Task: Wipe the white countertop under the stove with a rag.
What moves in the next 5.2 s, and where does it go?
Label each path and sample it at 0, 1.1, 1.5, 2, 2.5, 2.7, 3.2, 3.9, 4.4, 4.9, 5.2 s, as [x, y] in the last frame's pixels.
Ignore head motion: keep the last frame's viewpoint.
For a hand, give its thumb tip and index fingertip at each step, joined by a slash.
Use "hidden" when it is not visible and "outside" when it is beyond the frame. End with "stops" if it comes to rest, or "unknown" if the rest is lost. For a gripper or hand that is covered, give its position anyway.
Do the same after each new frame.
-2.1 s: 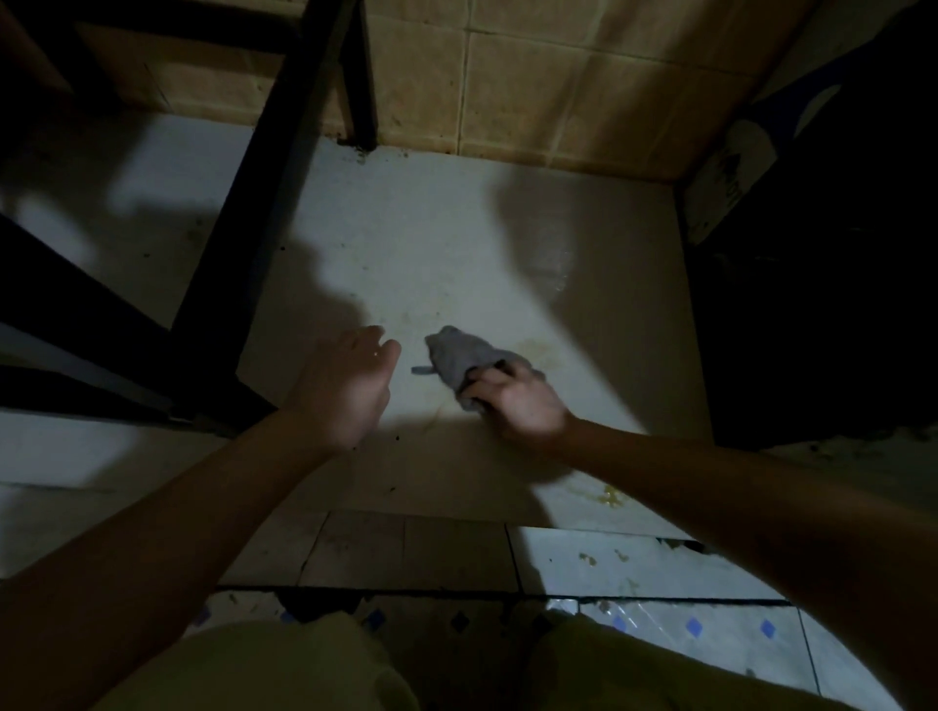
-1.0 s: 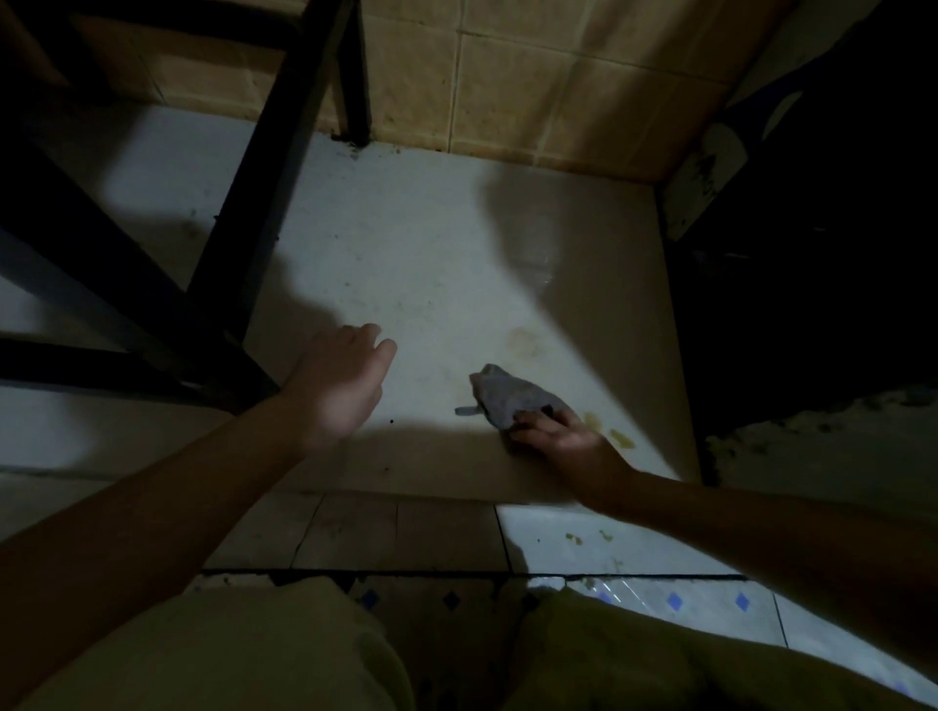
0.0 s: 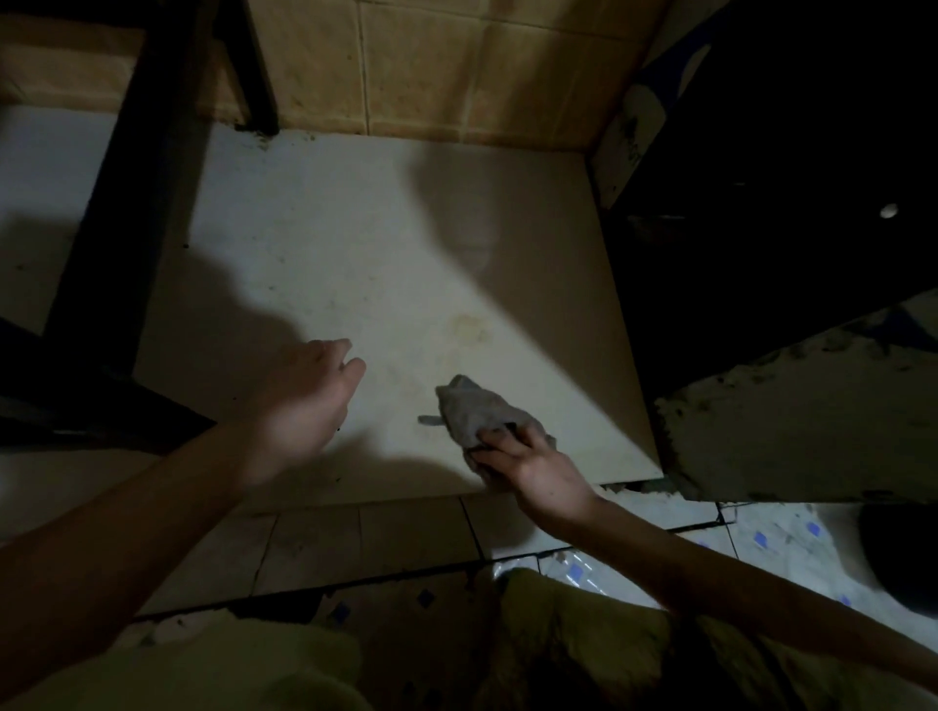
gray rag: [487, 419] [449, 396] [583, 328] [480, 391] [561, 377] [571, 372] [475, 404] [354, 435] [308, 462] outside hidden
left hand: [322, 396]/[335, 377] [320, 409]/[331, 378] [338, 391]/[349, 357] [371, 375]/[388, 345] [357, 382]/[376, 351] [348, 401]/[369, 365] [279, 464]/[286, 430] outside/[32, 673] outside outside unknown
right hand: [506, 471]/[470, 448] [471, 444]/[441, 414] [578, 378]/[564, 343] [495, 473]/[468, 432] [574, 429]/[549, 388] [583, 423]/[557, 387] [499, 464]/[463, 427] [389, 485]/[337, 469] [343, 498]/[312, 503] outside unknown

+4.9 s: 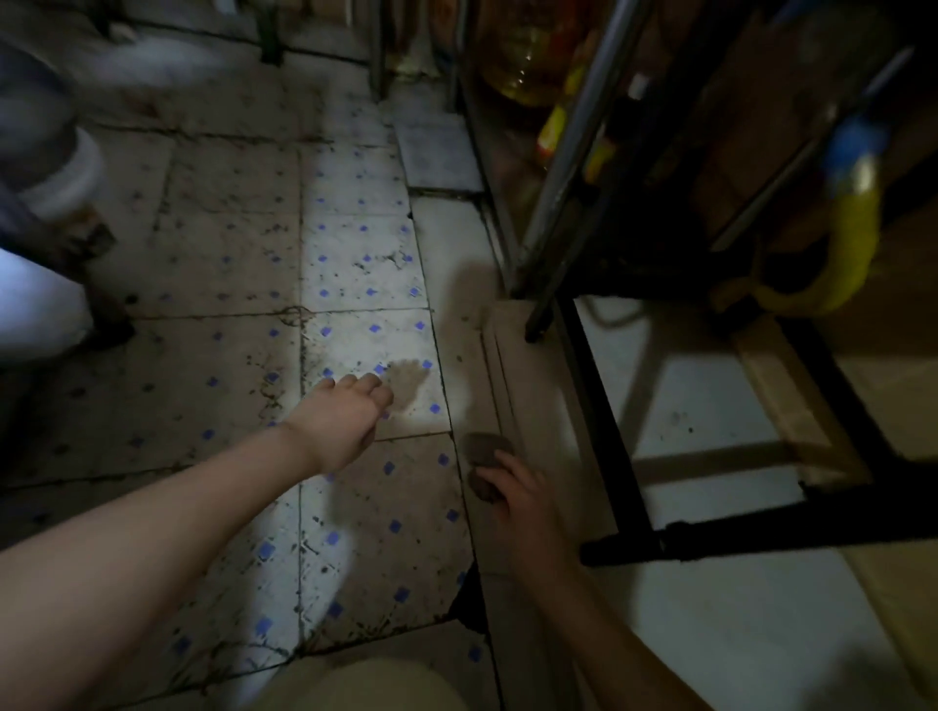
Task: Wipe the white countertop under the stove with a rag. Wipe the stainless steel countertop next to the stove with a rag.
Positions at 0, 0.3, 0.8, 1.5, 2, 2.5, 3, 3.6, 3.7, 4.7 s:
gray rag: [490, 463] [473, 370] outside hidden hidden outside outside outside outside outside
left hand: [373, 417]/[390, 388] [333, 327]/[361, 291] outside unknown
right hand: [497, 492]/[476, 463] [498, 425]/[462, 379] [789, 333]/[671, 61] unknown

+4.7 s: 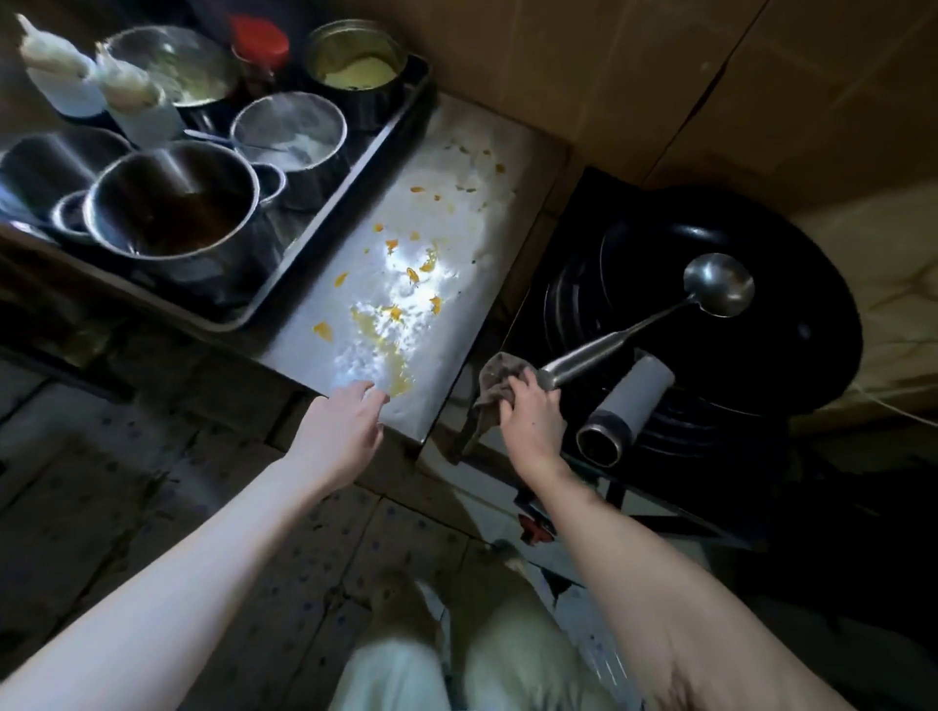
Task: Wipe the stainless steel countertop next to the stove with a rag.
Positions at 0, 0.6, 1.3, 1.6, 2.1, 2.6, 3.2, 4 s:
gray rag: [501, 383] [511, 380] [498, 358] [480, 352] [404, 377] [351, 349] [348, 318] [332, 283]
left hand: [379, 420]/[383, 392] [398, 357]/[403, 333] [362, 308]/[383, 290] [349, 305]/[368, 288] [307, 338]/[325, 319] [243, 352]/[262, 328] [231, 333]/[249, 307] [231, 342]/[245, 315]
right hand: [507, 397]/[509, 377] [534, 395]/[530, 382] [504, 379]/[508, 359] [484, 375]/[492, 352] [408, 403]/[411, 374] [352, 362]/[353, 342] [361, 332]/[359, 308] [319, 297]/[330, 277]

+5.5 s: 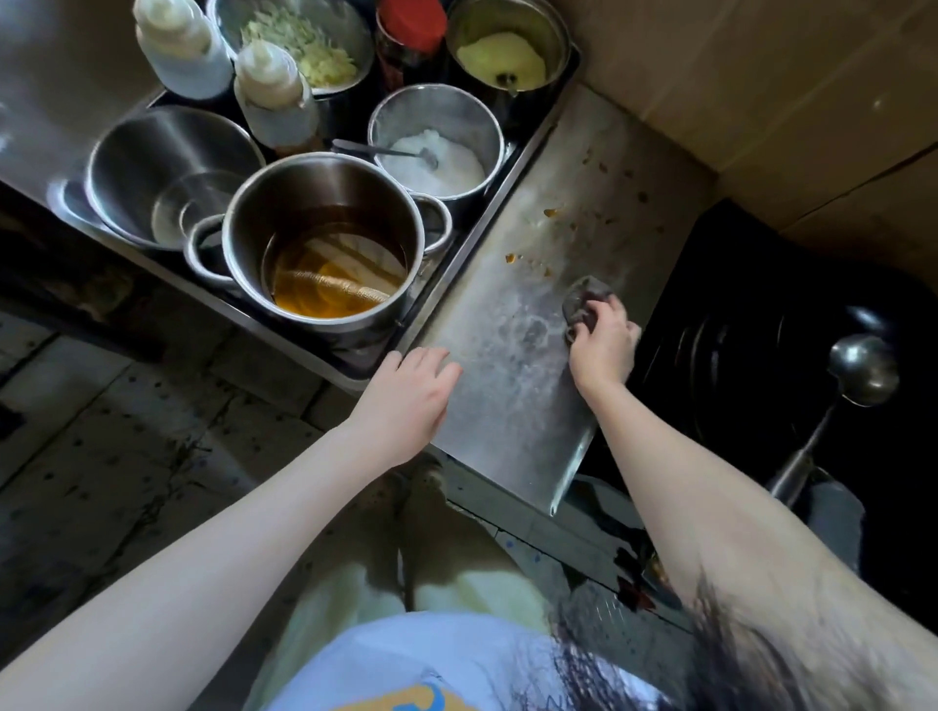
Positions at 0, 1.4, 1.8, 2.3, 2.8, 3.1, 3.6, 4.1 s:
gray rag: [585, 303] [539, 212] [653, 227] [564, 173] [651, 169] [563, 142] [621, 139] [590, 151]
left hand: [438, 390]/[451, 367] [490, 326]/[502, 294] [521, 305]/[533, 280] [517, 287]/[528, 259] [540, 261]/[542, 235] [533, 257]/[534, 230] [552, 245]/[531, 248] [533, 256]/[531, 247]
right hand: [583, 324]/[586, 304] [549, 234]/[535, 213] [654, 244]/[657, 228] [576, 191]/[562, 174] [650, 173]/[657, 156] [571, 150]/[560, 133] [624, 148]/[628, 130] [600, 169]/[591, 147]

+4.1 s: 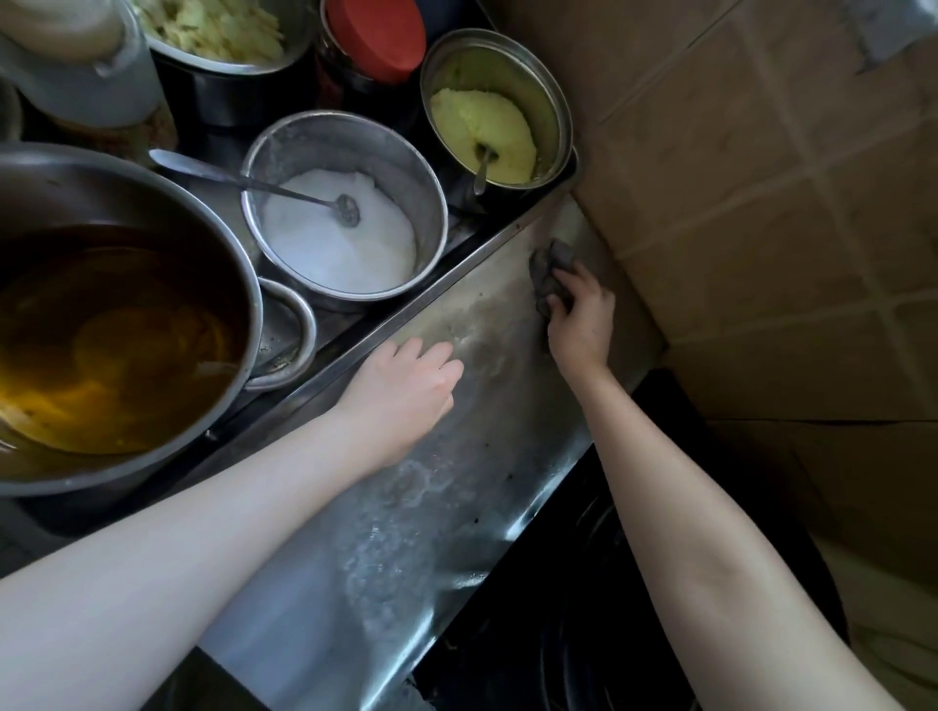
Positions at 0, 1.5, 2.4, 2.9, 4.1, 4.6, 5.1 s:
gray rag: [553, 273] [604, 307] [447, 441] [298, 488] [346, 605] [161, 640] [194, 688]
left hand: [440, 386]/[443, 369] [436, 410]/[425, 394] [350, 489]/[352, 454] [223, 598]/[238, 554] [141, 654]/[180, 588] [60, 681]/[98, 614] [157, 617]/[193, 560]
right hand: [556, 297]/[555, 269] [598, 313]/[612, 292] [469, 437]/[466, 407] [361, 467]/[354, 434] [392, 553]/[396, 517] [261, 557]/[254, 512] [309, 588]/[330, 531]

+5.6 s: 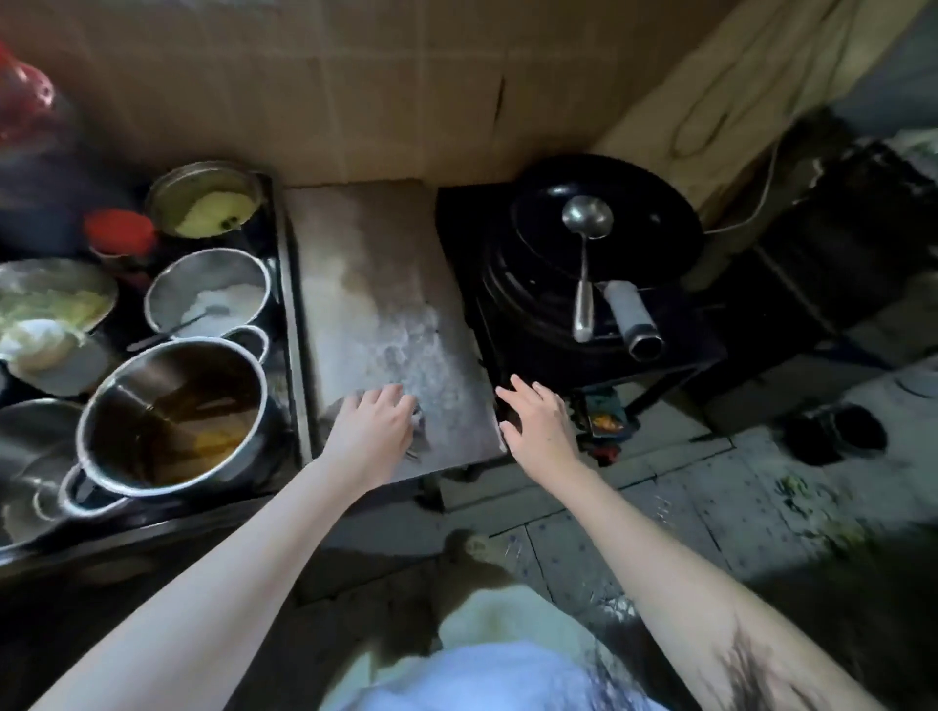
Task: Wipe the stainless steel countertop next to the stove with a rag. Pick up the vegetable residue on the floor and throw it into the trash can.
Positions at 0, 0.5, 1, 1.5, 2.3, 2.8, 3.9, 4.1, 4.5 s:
left hand: [410, 419]/[410, 397] [584, 425]/[597, 397] [763, 444]/[767, 431] [898, 452]/[900, 441] outside outside outside [887, 470]/[897, 470] [825, 477]/[831, 478]
right hand: [506, 418]/[499, 384] [688, 468]/[692, 437] [888, 550]/[891, 512] outside outside outside outside [937, 534]/outside [870, 537]/[878, 523]

